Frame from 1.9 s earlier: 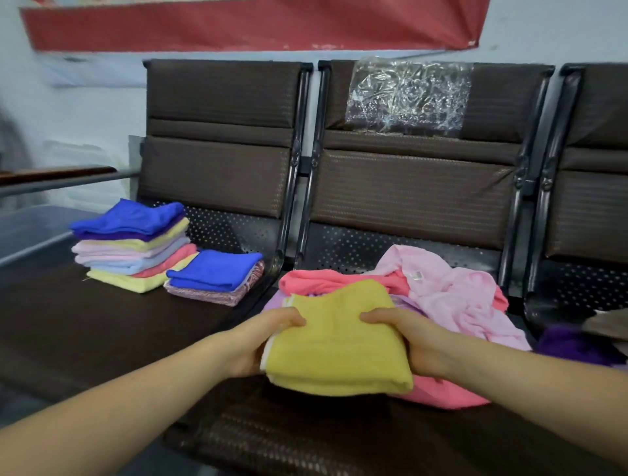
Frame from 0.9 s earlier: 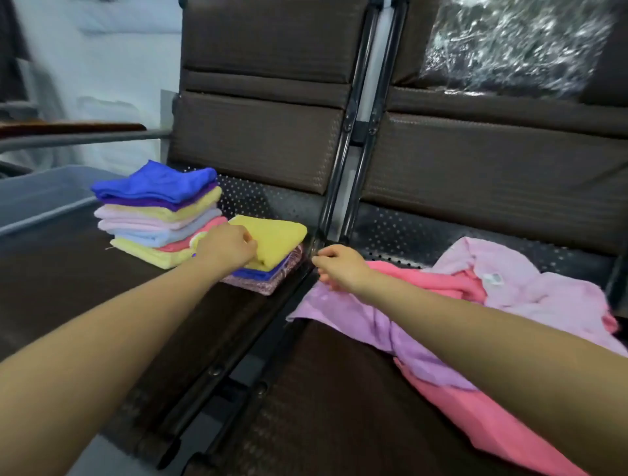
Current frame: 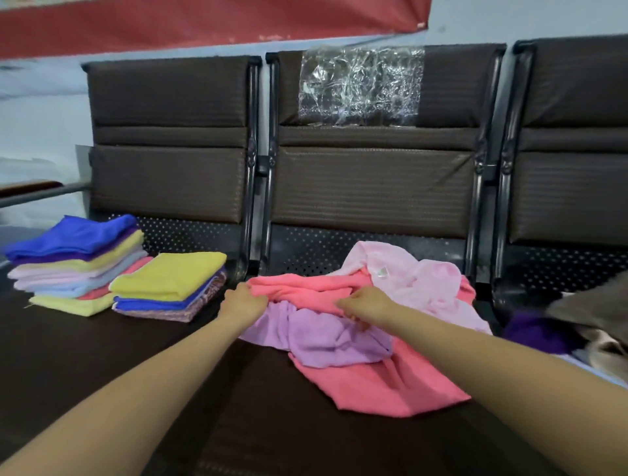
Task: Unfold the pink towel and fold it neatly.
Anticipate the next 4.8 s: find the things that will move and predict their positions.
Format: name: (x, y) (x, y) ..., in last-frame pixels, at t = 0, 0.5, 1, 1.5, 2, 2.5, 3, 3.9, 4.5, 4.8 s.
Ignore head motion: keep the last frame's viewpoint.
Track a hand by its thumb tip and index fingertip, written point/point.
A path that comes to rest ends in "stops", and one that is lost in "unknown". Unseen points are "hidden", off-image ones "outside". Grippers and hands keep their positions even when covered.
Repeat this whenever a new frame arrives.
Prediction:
coral pink towel: (309, 292) (304, 292) (324, 252) (362, 298) (356, 333) (369, 325) (378, 308) (370, 422) (363, 434) (360, 436)
left hand: (264, 291)/(258, 295) (256, 297)/(248, 301) (252, 219)/(259, 224) (293, 266)/(297, 278) (297, 353)/(295, 360) (296, 308)/(316, 313) (235, 178)/(248, 178) (298, 358)/(287, 361) (296, 360)/(272, 372) (265, 345)/(265, 363)
right hand: (338, 301)/(346, 313) (328, 314)/(340, 320) (393, 211)/(379, 215) (458, 236)/(445, 239) (420, 373)/(453, 376) (440, 312)/(433, 322) (514, 163)/(495, 167) (382, 376)/(395, 362) (381, 382)/(409, 391) (373, 393)/(398, 409)

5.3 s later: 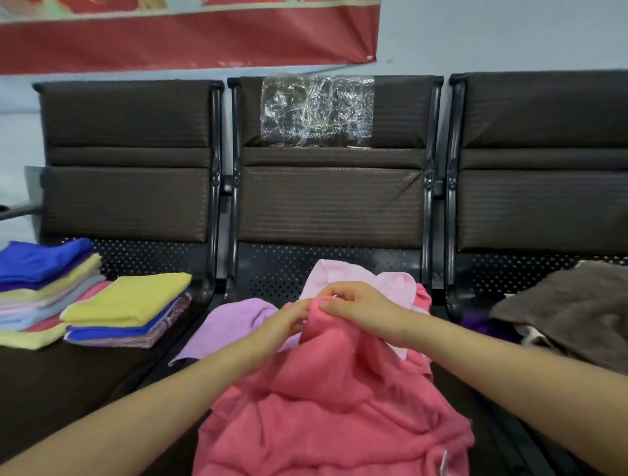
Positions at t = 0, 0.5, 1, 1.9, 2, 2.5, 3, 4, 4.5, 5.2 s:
coral pink towel: (334, 402) (330, 379) (331, 402) (330, 419) (327, 411) (313, 387) (332, 379) (325, 368) (336, 423) (327, 379)
left hand: (321, 310)/(336, 308) (279, 301)/(261, 305) (248, 291)/(236, 285) (330, 445)/(312, 448) (311, 408)/(306, 412) (363, 455)/(344, 440) (311, 339)/(299, 358) (246, 347)/(252, 351) (264, 410)/(271, 424) (270, 319)/(274, 334)
right hand: (321, 304)/(312, 308) (382, 290)/(390, 302) (383, 284)/(377, 268) outside (401, 464)/(410, 473) (363, 361)/(374, 373) (368, 339)/(386, 350) (385, 354)/(390, 358) (436, 411)/(427, 416) (401, 326)/(417, 332)

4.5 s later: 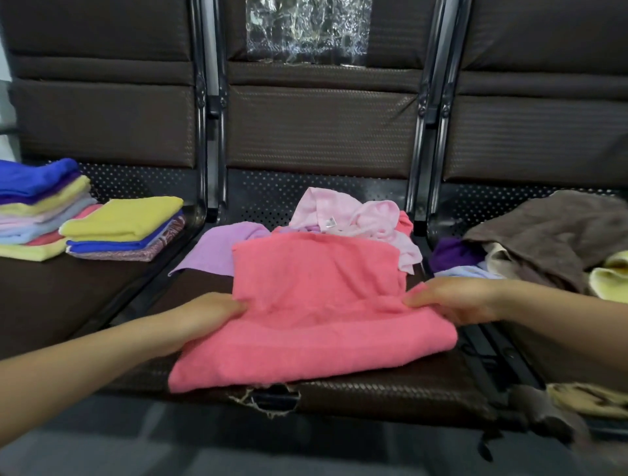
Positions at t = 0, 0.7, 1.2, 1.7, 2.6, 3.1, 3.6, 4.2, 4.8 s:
coral pink towel: (316, 314) (310, 284) (308, 286) (311, 246) (319, 246) (319, 313) (318, 320) (318, 304) (316, 285)
left hand: (255, 302)/(261, 313) (259, 231)/(263, 243) (249, 238)/(239, 255) (228, 172)/(224, 171) (158, 34)/(155, 15) (224, 210)/(229, 209) (241, 222)/(234, 212) (312, 317)/(311, 323) (316, 307)/(300, 320)
right hand: (402, 305)/(394, 311) (380, 244)/(394, 247) (381, 248)/(400, 253) (403, 176)/(405, 184) (466, 56)/(460, 56) (395, 211)/(399, 211) (364, 223)/(373, 209) (344, 363)/(352, 345) (343, 333)/(372, 325)

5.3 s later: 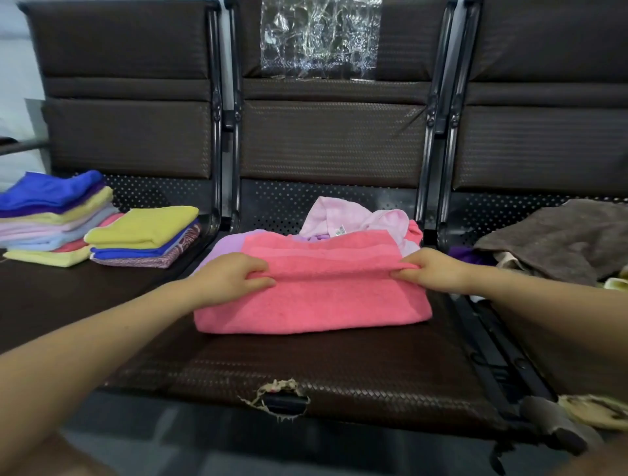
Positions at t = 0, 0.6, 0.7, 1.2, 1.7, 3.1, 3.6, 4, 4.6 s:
coral pink towel: (319, 285) (321, 303) (323, 316) (324, 291) (322, 294) (278, 283) (273, 290) (246, 273) (130, 208)
left hand: (276, 281)/(254, 285) (245, 306)/(251, 313) (249, 325)/(253, 330) (247, 244)/(240, 253) (247, 251)/(240, 263) (270, 239)/(280, 239) (253, 270)/(248, 280) (231, 247)/(234, 256) (105, 195)/(106, 187)
right hand: (390, 272)/(409, 285) (413, 290)/(396, 302) (413, 305)/(400, 318) (393, 230)/(394, 252) (385, 250)/(389, 254) (313, 273)/(323, 283) (289, 260)/(299, 261) (262, 252)/(265, 249) (153, 207)/(160, 206)

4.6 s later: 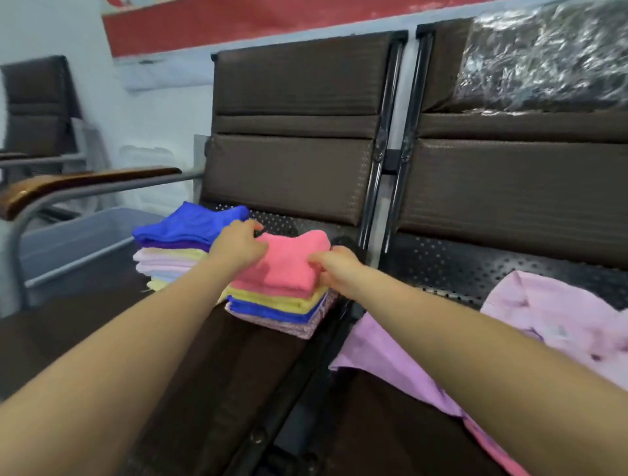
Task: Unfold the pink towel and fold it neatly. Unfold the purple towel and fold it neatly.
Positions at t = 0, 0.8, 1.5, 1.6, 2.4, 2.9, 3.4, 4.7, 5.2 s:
light purple towel: (392, 361) (392, 361) (494, 380) (492, 376) (565, 317) (565, 418) (569, 439) (567, 425) (560, 412)
left hand: (259, 241)/(258, 231) (546, 333)/(544, 347) (475, 370)/(459, 378) (470, 378)/(458, 383) (504, 227)/(522, 233) (503, 348)/(481, 352) (522, 416)/(516, 435) (473, 419)/(436, 424) (441, 366)/(472, 380)
right hand: (306, 261)/(310, 259) outside (572, 436)/(595, 453) (560, 400)/(577, 407) outside outside outside outside outside

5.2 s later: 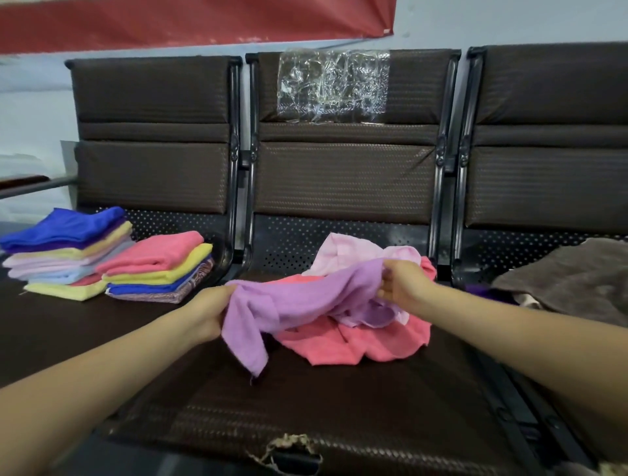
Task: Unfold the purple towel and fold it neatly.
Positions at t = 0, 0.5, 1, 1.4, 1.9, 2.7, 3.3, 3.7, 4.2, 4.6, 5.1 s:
light purple towel: (304, 302) (334, 302) (349, 366) (361, 368) (355, 356) (357, 348) (352, 336) (354, 355) (356, 367) (358, 348) (349, 328)
left hand: (242, 291)/(253, 294) (266, 277)/(272, 275) (288, 316)/(274, 329) (328, 291)/(323, 281) (283, 255)/(285, 260) (333, 269)/(327, 285) (261, 230)/(265, 241) (290, 256)/(296, 261) (381, 365)/(352, 366) (338, 335)/(340, 348) (349, 355)/(345, 348)
right hand: (379, 269)/(375, 269) (459, 233)/(472, 229) (428, 323)/(433, 333) (394, 278)/(398, 292) (378, 284)/(381, 289) (342, 247)/(341, 252) (402, 232)/(409, 239) (398, 265)/(399, 267) (377, 370)/(388, 375) (395, 363)/(405, 375) (357, 391)/(360, 372)

